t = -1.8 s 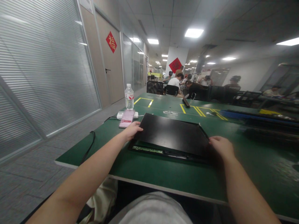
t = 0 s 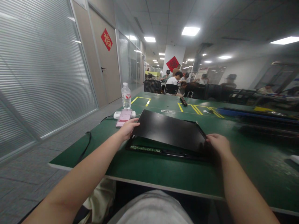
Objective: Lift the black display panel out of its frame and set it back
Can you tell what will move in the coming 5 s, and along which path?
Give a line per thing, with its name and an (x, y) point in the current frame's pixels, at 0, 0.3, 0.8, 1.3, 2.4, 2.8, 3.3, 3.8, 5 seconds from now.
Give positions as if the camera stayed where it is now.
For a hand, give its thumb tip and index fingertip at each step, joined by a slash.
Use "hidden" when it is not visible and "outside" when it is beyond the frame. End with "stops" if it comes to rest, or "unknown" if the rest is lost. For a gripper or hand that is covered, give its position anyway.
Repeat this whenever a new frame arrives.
left hand: (141, 125)/(141, 119) (141, 126)/(141, 120) (141, 127)/(142, 121) (143, 128)/(142, 125) (141, 132)/(140, 131) (141, 132)/(139, 130) (141, 132)/(139, 129) (142, 139)/(144, 129) (142, 136)/(144, 129)
right hand: (209, 138)/(206, 137) (209, 138)/(206, 137) (209, 138)/(206, 138) (209, 138)/(206, 138) (209, 138)/(206, 138) (208, 138)/(206, 137) (208, 138)/(206, 138) (208, 138)/(205, 138) (203, 138)/(198, 135)

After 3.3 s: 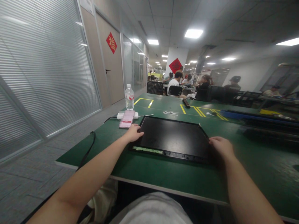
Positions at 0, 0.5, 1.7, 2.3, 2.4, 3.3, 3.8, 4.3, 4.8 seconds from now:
left hand: (144, 134)/(142, 130) (144, 140)/(147, 130) (145, 137)/(146, 130) (136, 132)/(141, 131) (137, 132)/(142, 131) (137, 132)/(144, 127) (141, 129)/(143, 122) (144, 128)/(141, 122) (143, 130)/(145, 123)
right hand: (212, 141)/(209, 141) (211, 141)/(208, 140) (206, 141)/(201, 137) (210, 145)/(207, 142) stops

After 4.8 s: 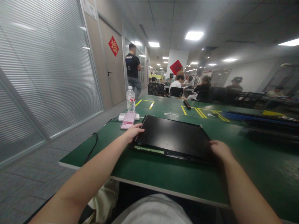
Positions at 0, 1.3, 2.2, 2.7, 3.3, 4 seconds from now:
black display panel: (173, 135) (173, 133) (173, 129) (174, 126) (187, 126) (233, 134)
left hand: (145, 131)/(146, 124) (147, 128)/(149, 121) (145, 124)/(145, 115) (141, 122)/(142, 116) (145, 123)/(147, 119) (149, 140)/(150, 130)
right hand: (212, 147)/(208, 143) (210, 145)/(208, 143) (209, 138)/(207, 140) (214, 134)/(210, 133) (230, 133)/(219, 129) (246, 139)/(249, 135)

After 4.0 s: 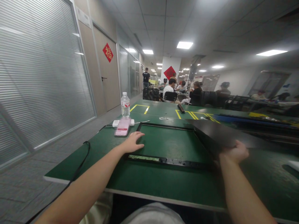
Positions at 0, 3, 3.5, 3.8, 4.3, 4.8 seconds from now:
black display panel: (224, 136) (184, 128) (180, 130) (174, 129) (165, 132) (166, 135)
left hand: (144, 146)/(145, 136) (139, 136)/(142, 127) (135, 127)/(139, 126) (134, 126)/(135, 124) (133, 128)/(135, 123) (137, 131)/(138, 127)
right hand: (236, 140)/(238, 136) (223, 138)/(222, 132) unknown

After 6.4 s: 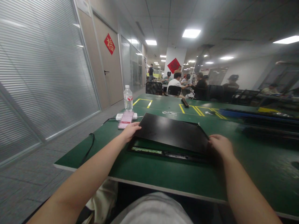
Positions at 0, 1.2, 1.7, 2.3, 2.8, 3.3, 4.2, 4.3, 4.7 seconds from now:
left hand: (142, 129)/(144, 124) (142, 130)/(142, 125) (141, 130)/(141, 126) (141, 130)/(141, 125) (141, 128)/(141, 124) (141, 132)/(140, 132) (138, 131)/(140, 130) (140, 128)/(141, 127) (141, 127)/(140, 124)

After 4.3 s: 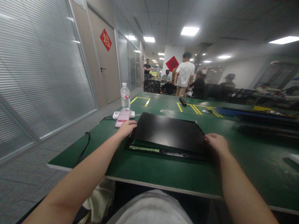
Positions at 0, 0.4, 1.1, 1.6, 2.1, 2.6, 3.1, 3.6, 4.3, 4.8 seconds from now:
left hand: (137, 127)/(138, 125) (139, 126)/(138, 122) (139, 126)/(139, 124) (137, 130)/(139, 130) stops

